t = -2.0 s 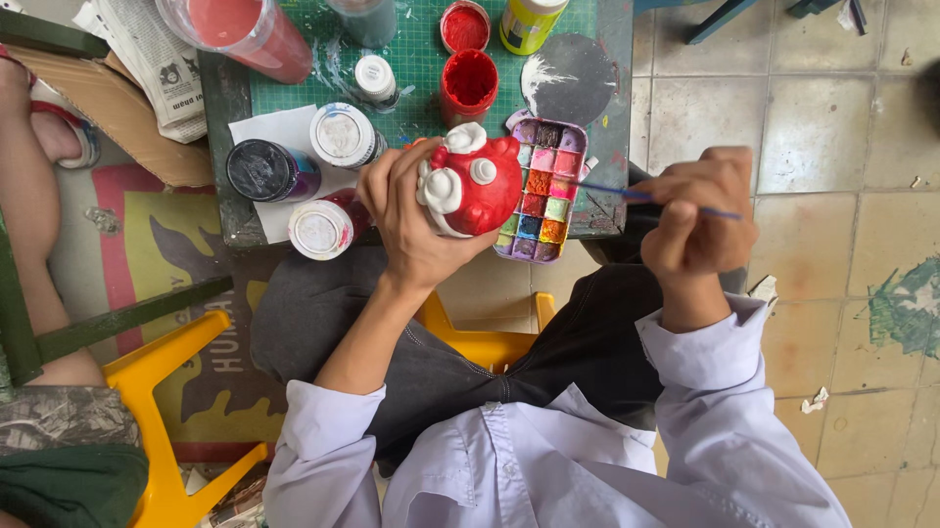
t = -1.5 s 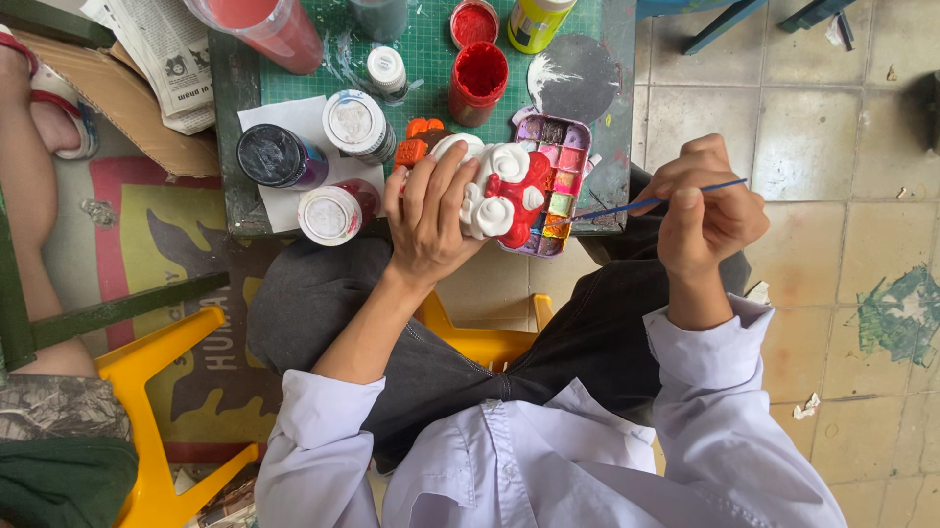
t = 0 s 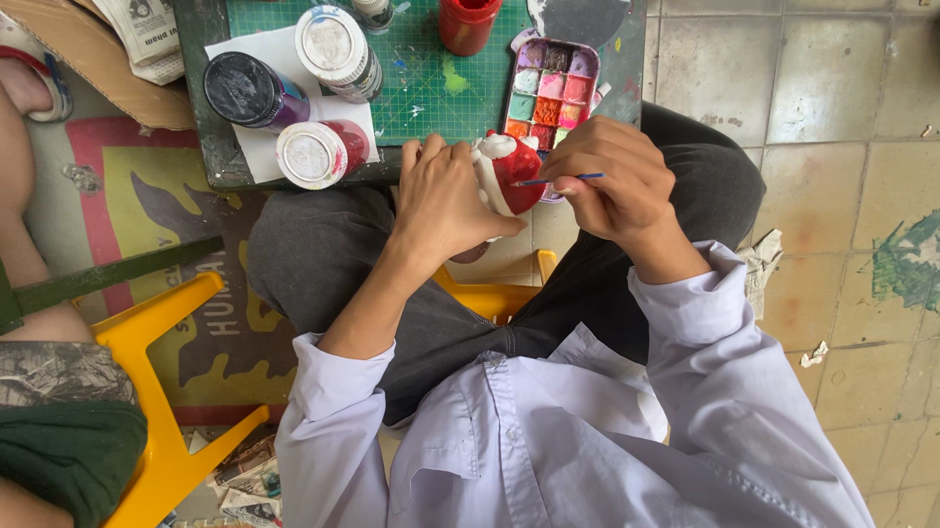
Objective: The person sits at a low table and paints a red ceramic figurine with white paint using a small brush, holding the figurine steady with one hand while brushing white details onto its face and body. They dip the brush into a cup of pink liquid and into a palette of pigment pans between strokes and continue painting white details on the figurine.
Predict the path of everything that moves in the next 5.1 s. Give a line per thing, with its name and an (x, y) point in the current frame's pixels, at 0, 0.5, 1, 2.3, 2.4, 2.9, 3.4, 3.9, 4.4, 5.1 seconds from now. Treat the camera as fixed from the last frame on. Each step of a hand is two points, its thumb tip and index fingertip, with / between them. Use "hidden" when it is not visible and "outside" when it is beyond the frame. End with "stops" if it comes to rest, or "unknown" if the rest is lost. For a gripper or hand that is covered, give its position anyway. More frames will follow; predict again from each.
thin blue paintbrush: (558, 179) (666, 120) outside (650, 12) (592, 71) (532, 122) (531, 111) (527, 109) (527, 130) (529, 117)
left hand: (514, 229)/(472, 169) (512, 247)/(468, 182) (511, 234)/(465, 170) (504, 214)/(454, 155) (504, 213)/(455, 156) (501, 206)/(455, 157) (501, 207)/(456, 155) stops
right hand: (542, 176)/(555, 167) (689, 105)/(658, 101) outside outside (627, 24)/(604, 49) (521, 102)/(532, 107) (520, 102)/(529, 107) (520, 101)/(529, 105) (517, 120)/(529, 118) (518, 123)/(526, 111)

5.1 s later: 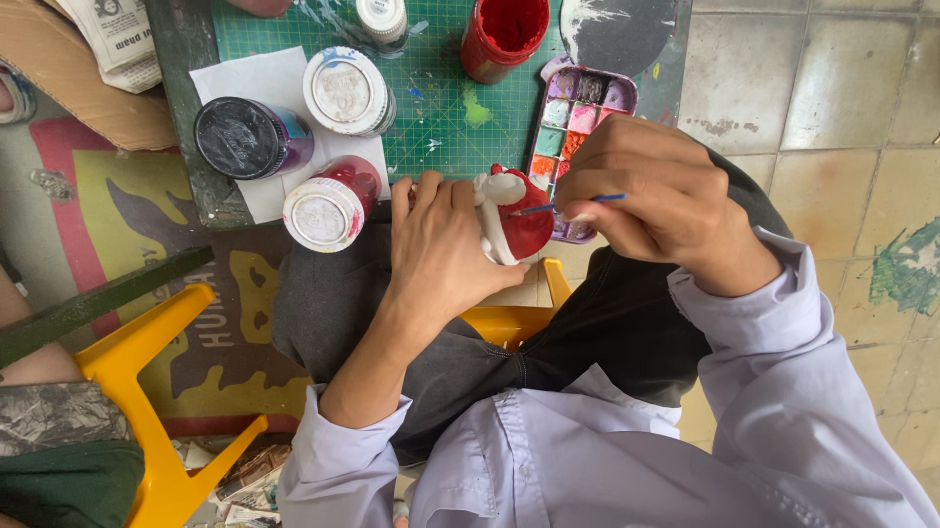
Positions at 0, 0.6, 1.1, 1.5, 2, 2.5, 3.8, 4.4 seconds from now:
red and white ceramic figurine: (514, 214) (508, 211) (507, 211) (505, 211) (505, 212) (489, 197) (494, 176) (496, 238)
thin blue paintbrush: (570, 204) (566, 208) (561, 203) (559, 214) (554, 192) (565, 204) (772, 164) (696, 300)
left hand: (526, 266)/(476, 204) (515, 266)/(472, 204) (512, 265)/(471, 200) (512, 264)/(470, 202) (510, 263)/(470, 203) (511, 246)/(457, 181) (465, 235)/(483, 97) (404, 286)/(505, 157)
right hand: (556, 210)/(566, 196) (551, 216)/(564, 200) (546, 210)/(561, 193) (543, 212)/(557, 203) (541, 195)/(559, 185) (547, 207)/(565, 191) (880, 182)/(844, 159) (753, 319)/(751, 307)

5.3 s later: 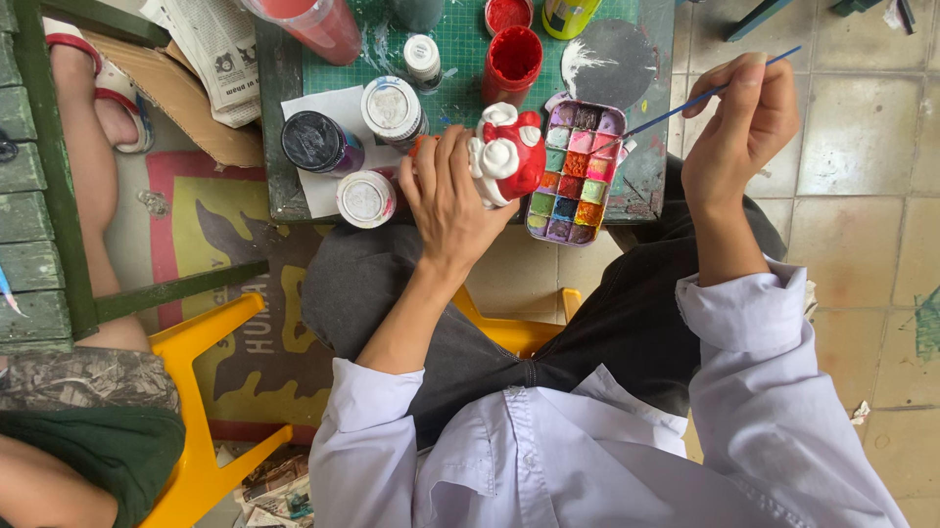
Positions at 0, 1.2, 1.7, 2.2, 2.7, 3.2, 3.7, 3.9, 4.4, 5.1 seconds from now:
red and white ceramic figurine: (502, 155) (469, 148) (487, 144) stops
thin blue paintbrush: (693, 103) (684, 70) (629, 21) outside outside hidden hidden hidden hidden outside
crumpled paint-stained tissue: hidden hidden hidden hidden hidden hidden (490, 191) (461, 152) (283, 76) (281, 65)
left hand: (519, 189)/(469, 132) (513, 173)/(438, 133) (531, 181)/(454, 121) (529, 192)/(442, 127) (511, 218)/(435, 155) (463, 213)/(455, 202) (487, 192)/(483, 193) (455, 158)/(448, 152) (292, 89)/(268, 66) (271, 81)/(262, 66)
right hand: (757, 67)/(726, 88) (741, 45)/(710, 58) (689, 5)/(665, 1) outside outside unknown

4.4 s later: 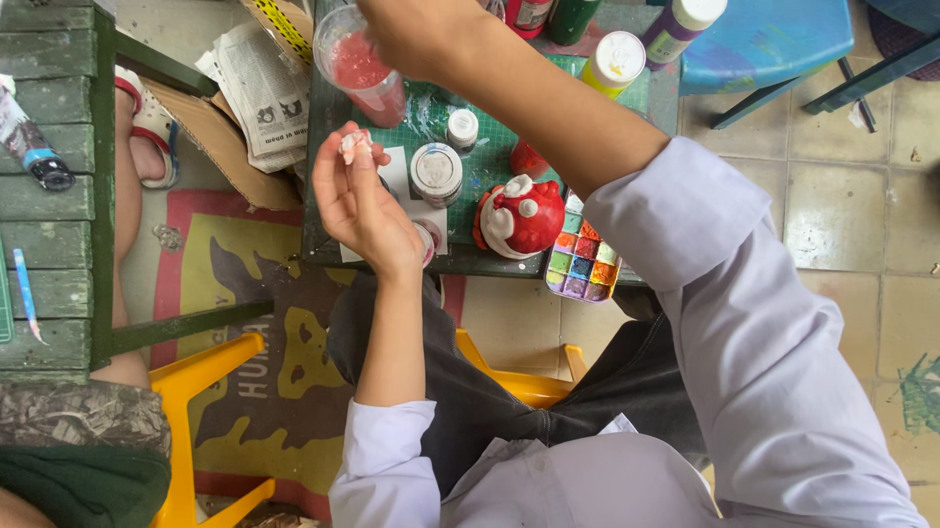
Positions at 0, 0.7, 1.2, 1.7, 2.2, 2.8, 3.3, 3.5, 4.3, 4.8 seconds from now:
thin blue paintbrush: hidden (374, 36) (368, 55) (362, 72) (366, 68) (370, 68) (373, 68) (378, 64) (397, 49) (412, 38)
crumpled paint-stained tissue: (354, 145) (349, 134) (352, 143) (353, 149) (349, 151) (359, 145) (352, 160) (350, 162) (362, 143) (377, 158)
left hand: (361, 156)/(342, 136) (339, 148)/(331, 134) (344, 160)/(336, 135) (341, 161)/(336, 137) (338, 166)/(333, 143) (347, 154)/(350, 133) (321, 158)/(343, 134) (318, 160)/(346, 149) (356, 155)/(349, 140) (363, 146)/(353, 145)

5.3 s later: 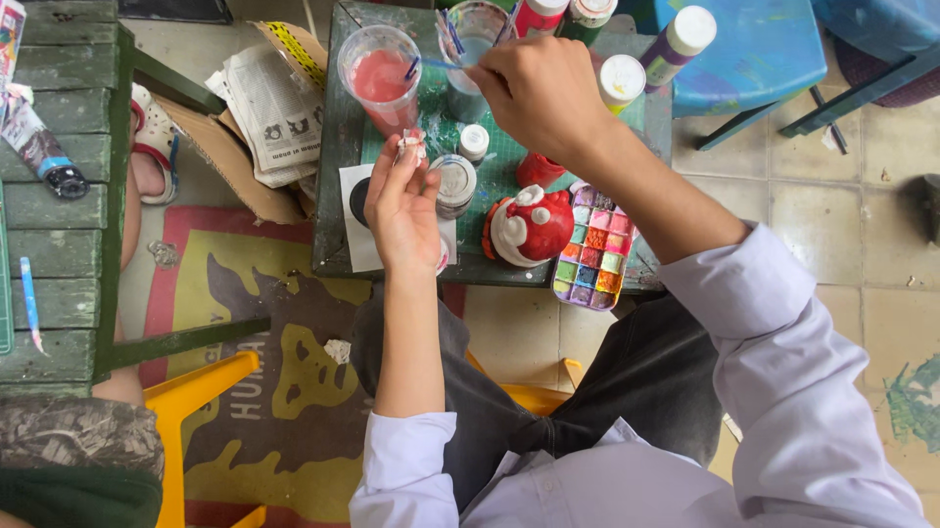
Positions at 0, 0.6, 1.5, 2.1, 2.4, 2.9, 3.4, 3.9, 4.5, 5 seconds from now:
thin blue paintbrush: (448, 65) (522, 121) (554, 240) (558, 243) (561, 242) (546, 246) (542, 252) (551, 251) (566, 244) (569, 245)
crumpled paint-stained tissue: (411, 148) (479, 146) (511, 201) (512, 201) (514, 202) (493, 197) (490, 202) (458, 184) (511, 211) (524, 222)
left hand: (405, 157)/(396, 139) (477, 179)/(467, 135) (518, 220)/(498, 157) (522, 220)/(499, 157) (522, 219)/(497, 156) (503, 212)/(478, 149) (504, 216)/(477, 161) (475, 197)/(454, 150) (524, 230)/(480, 146) (535, 243)/(490, 147)
right hand: (475, 86)/(501, 96) (577, 162)/(569, 167) (583, 263)/(575, 258) (582, 269)/(586, 262) (584, 268)/(592, 258) (585, 285)/(585, 277) (589, 286)/(577, 289) (603, 279)/(591, 278) (617, 275)/(609, 271) (619, 277)/(613, 273)

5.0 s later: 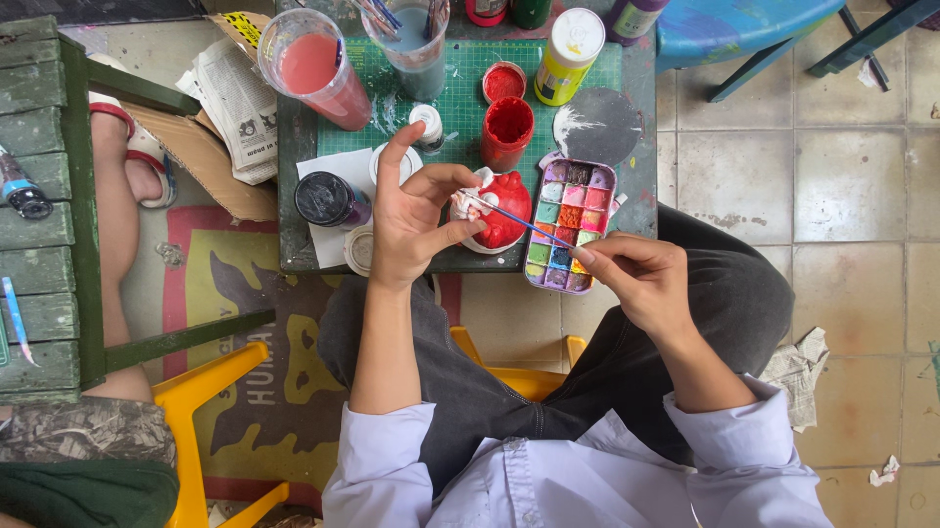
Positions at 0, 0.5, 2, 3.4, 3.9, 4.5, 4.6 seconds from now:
thin blue paintbrush: (529, 226) (537, 238) (622, 182) (589, 86) (394, 95) (390, 79) (384, 80)
crumpled paint-stained tissue: (466, 207) (470, 223) (437, 233) (482, 234) (426, 147) hidden hidden
left hand: (480, 229)/(420, 128) (480, 247)/(427, 139) (454, 245)/(426, 197) (497, 242)/(521, 225) (394, 107)/(419, 148) (391, 113)/(384, 75) (390, 117)/(382, 81)
right hand: (584, 257)/(578, 254) (590, 262)/(588, 256) (664, 230)/(651, 223) (602, 134)/(597, 164) (558, 91)/(585, 49) unknown

